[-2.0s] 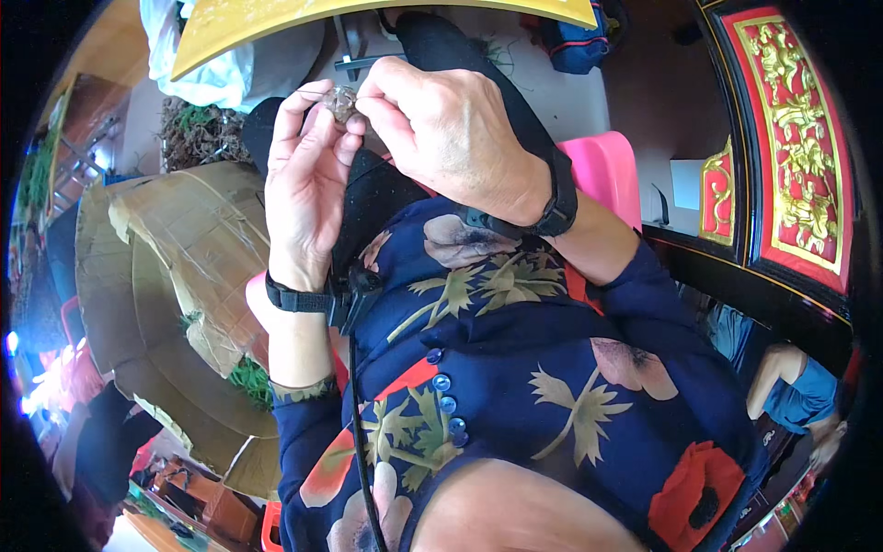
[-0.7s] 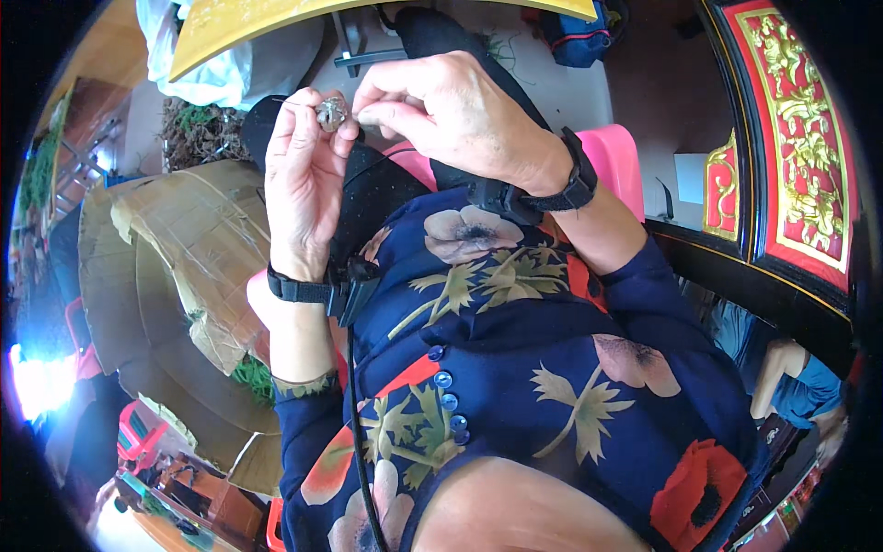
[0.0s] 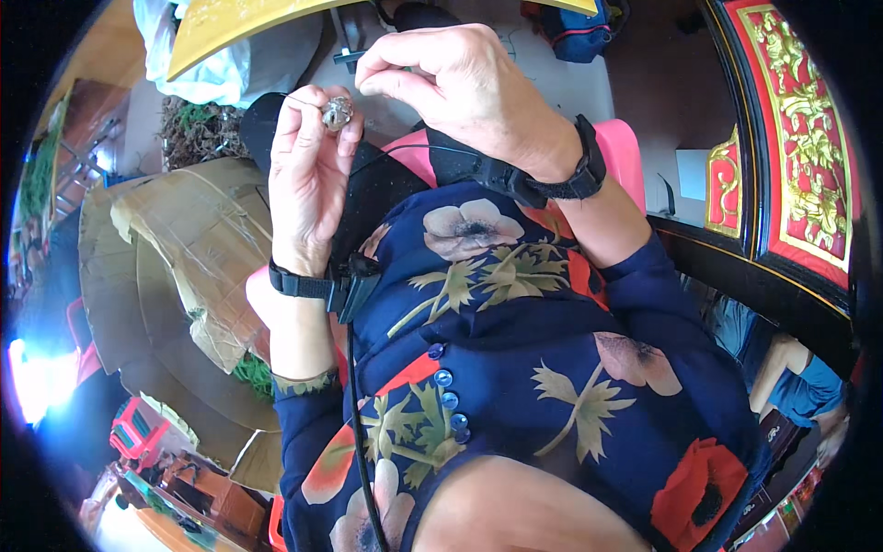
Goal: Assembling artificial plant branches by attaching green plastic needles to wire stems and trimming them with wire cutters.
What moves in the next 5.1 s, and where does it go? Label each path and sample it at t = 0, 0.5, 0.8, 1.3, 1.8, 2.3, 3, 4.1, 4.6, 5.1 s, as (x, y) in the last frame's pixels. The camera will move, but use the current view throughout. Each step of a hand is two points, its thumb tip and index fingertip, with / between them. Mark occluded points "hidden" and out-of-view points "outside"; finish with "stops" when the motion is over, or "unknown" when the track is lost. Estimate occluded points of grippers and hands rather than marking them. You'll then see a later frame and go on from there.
small brown pine cone with wire stem: (337, 113) (343, 108) (365, 123) (361, 131) (330, 115) (292, 122) (191, 235) (203, 249) (222, 246) (314, 126)
left hand: (301, 112)/(318, 98) (311, 110)/(328, 95) (329, 108)/(346, 99) (340, 117)/(354, 117) (310, 105)/(319, 101) (274, 113)/(269, 100) (184, 232)/(178, 199) (207, 233)/(222, 243) (236, 243)/(251, 247) (315, 128)/(332, 127)
right hand: (376, 80)/(373, 74) (383, 81)/(377, 80) (389, 87)/(390, 85) (363, 88)/(371, 89) (353, 52)/(342, 52) (312, 83)/(298, 80) (172, 216)/(169, 211) (199, 237)/(188, 241) (231, 245)/(200, 251) (334, 90)/(322, 85)

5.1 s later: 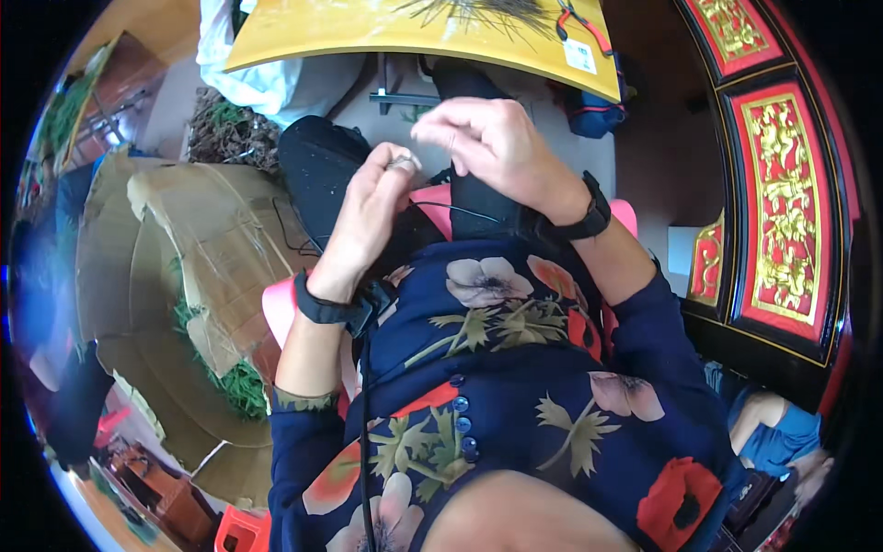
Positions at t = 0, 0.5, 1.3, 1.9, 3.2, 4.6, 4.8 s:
small brown pine cone with wire stem: (404, 164) (406, 175) (397, 186) (398, 176) (395, 187) (426, 157) (426, 151)
left hand: (407, 166)/(418, 170) (403, 163)/(420, 177) (399, 170)/(415, 179) (395, 164)/(413, 174) (398, 166)/(404, 174) (425, 154)/(432, 143) (429, 149)/(426, 129)
right hand: (437, 142)/(426, 134) (436, 155)/(422, 143) (419, 157)/(420, 152) (430, 154)/(421, 146) (433, 167)/(419, 158) (452, 144)/(438, 132) (454, 141)/(449, 129)

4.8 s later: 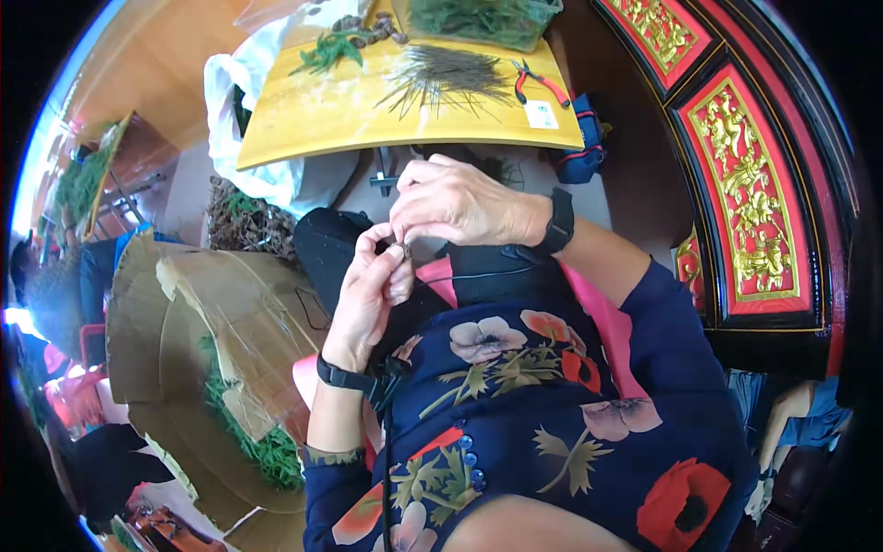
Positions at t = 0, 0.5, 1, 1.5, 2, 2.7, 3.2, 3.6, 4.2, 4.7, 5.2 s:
small brown pine cone with wire stem: (397, 250) (373, 213) (415, 133) (410, 146) (357, 164) (352, 170) (337, 95) (352, 100) (407, 192) (438, 193) (422, 220)
green plastic pine sprig: (326, 57) (326, 57) (340, 19) (304, 22) (258, 134) (298, 161) (264, 163) (275, 160) (368, 182) (399, 177) (375, 188)
green plastic pine sprig: (335, 50) (335, 50) (346, 15) (312, 18) (278, 114) (330, 140) (315, 89) (336, 84) (365, 92) stops
left hand: (399, 248)/(397, 232) (384, 207)/(357, 190) (348, 34)/(336, 30) (300, 27)/(296, 21) (248, 156)/(254, 144) (313, 179)/(306, 160) (261, 177)/(264, 164) (275, 178)/(274, 161) (347, 187)/(355, 159) (321, 194)/(318, 182) (361, 204)/(354, 187)
right hand: (413, 241)/(409, 233) (372, 184)/(371, 191) (419, 117)/(414, 126) (415, 133)/(412, 139) (364, 149)/(363, 152) (358, 143)/(358, 141) (337, 83)/(331, 90) (363, 72)/(366, 84) (405, 169)/(398, 174) (442, 171)/(436, 174) (410, 235)/(407, 228)

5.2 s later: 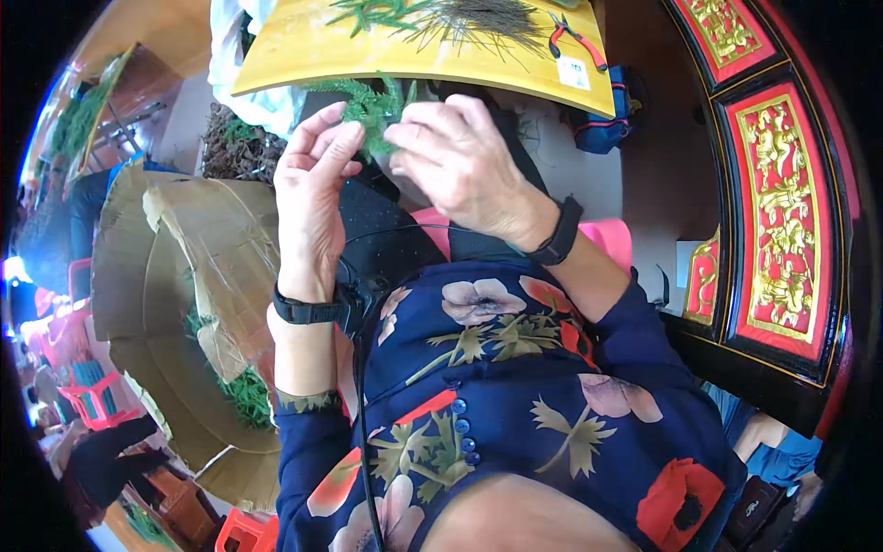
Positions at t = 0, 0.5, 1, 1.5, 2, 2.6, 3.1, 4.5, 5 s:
small brown pine cone with wire stem: (424, 156) (401, 186) (455, 123) (450, 152) (450, 132) (412, 163) (434, 188) hidden (426, 172)
green plastic pine sprig: (370, 110) (377, 104) (375, 108) (402, 100) (427, 84) (393, 98) (372, 113) (388, 127) (405, 119)
left hand: (349, 129)/(344, 109) (347, 134)/(339, 109) (334, 134)/(338, 113) (366, 133)/(374, 118) (377, 128)/(376, 103) (365, 125)/(367, 112) (335, 131)/(321, 110) (367, 132)/(352, 109) (365, 134)/(363, 115)
right hand: (406, 173)/(404, 163) (405, 183)/(408, 174) (470, 107)/(465, 99) (464, 115)/(438, 116) (466, 103)/(449, 100) (422, 141)/(420, 131) (433, 163)/(432, 160) (415, 179)/(415, 170) (433, 153)/(432, 145)

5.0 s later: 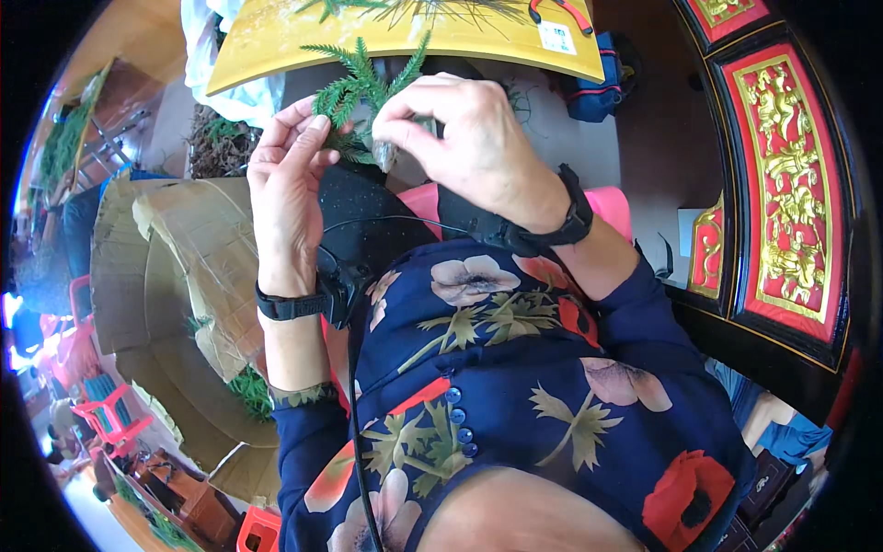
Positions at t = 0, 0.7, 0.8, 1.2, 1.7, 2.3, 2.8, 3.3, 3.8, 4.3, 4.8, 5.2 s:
small brown pine cone with wire stem: (385, 152) (401, 118) (403, 118) (411, 110) (439, 91) (460, 75) (399, 151) (393, 152) (362, 137) (346, 124) (305, 173) (261, 252)
green plastic pine sprig: (362, 97) (351, 114) (351, 116) (365, 97) (376, 103) (383, 98) (379, 86) (374, 105) (351, 96) (344, 93) (322, 142) (298, 240)
left hand: (318, 118)/(316, 99) (318, 125)/(313, 115) (317, 125)/(313, 117) (323, 119)/(333, 107) (314, 129)/(335, 115) (316, 125)/(340, 113) (330, 122)/(345, 107) (335, 120)/(354, 103) (311, 128)/(324, 106) (334, 133)/(334, 120) (287, 153)/(291, 148) (257, 207)/(273, 192)
right hand: (391, 130)/(390, 121) (409, 93)/(405, 84) (408, 95)/(405, 83) (418, 85)/(414, 73) (446, 54)/(443, 63) (475, 41)/(472, 51) (400, 119)/(400, 108) (395, 115)/(403, 112) (356, 155)/(361, 125) (357, 136)/(329, 94) (287, 110)/(292, 106) (230, 197)/(225, 195)

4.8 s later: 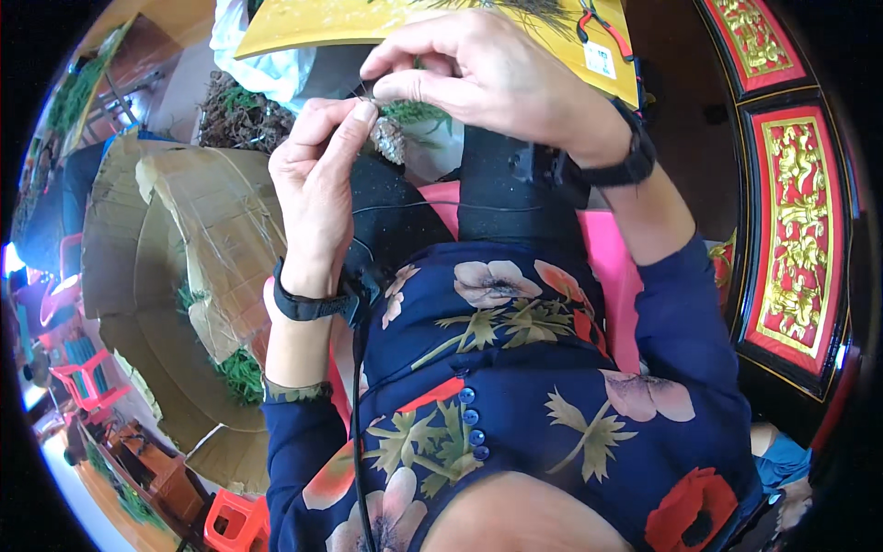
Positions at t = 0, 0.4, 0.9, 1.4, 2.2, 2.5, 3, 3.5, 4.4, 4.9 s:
small brown pine cone with wire stem: (388, 139) (327, 216) (353, 190) (354, 199) (381, 165) (391, 152) (376, 173) (341, 189) (331, 207) (346, 172)
green plastic pine sprig: (414, 110) (379, 209) (389, 179) (394, 194) (413, 136) (434, 136) (420, 158) (397, 191) (393, 209) (375, 154)
red-handled pliers: (602, 28) (602, 28) (602, 28) (602, 28) (602, 28) (602, 28) (588, 15) (469, 71) (404, 121) (404, 111)
left hand: (365, 115)/(369, 111) (320, 166)/(342, 154) (345, 155)/(357, 150) (350, 158)/(366, 162) (384, 132)/(378, 132) (395, 119)/(396, 119) (367, 130)/(378, 122) (334, 147)/(356, 138) (335, 150)/(356, 151) (345, 138)/(355, 134)
right hand: (394, 65)/(394, 64) (319, 141)/(312, 136) (353, 126)/(330, 119) (383, 129)/(377, 117) (409, 113)/(400, 101) (517, 0)/(527, 2) (575, 28)/(600, 26) (467, 94)/(442, 72) (437, 134)/(408, 108) (444, 128)/(437, 115)

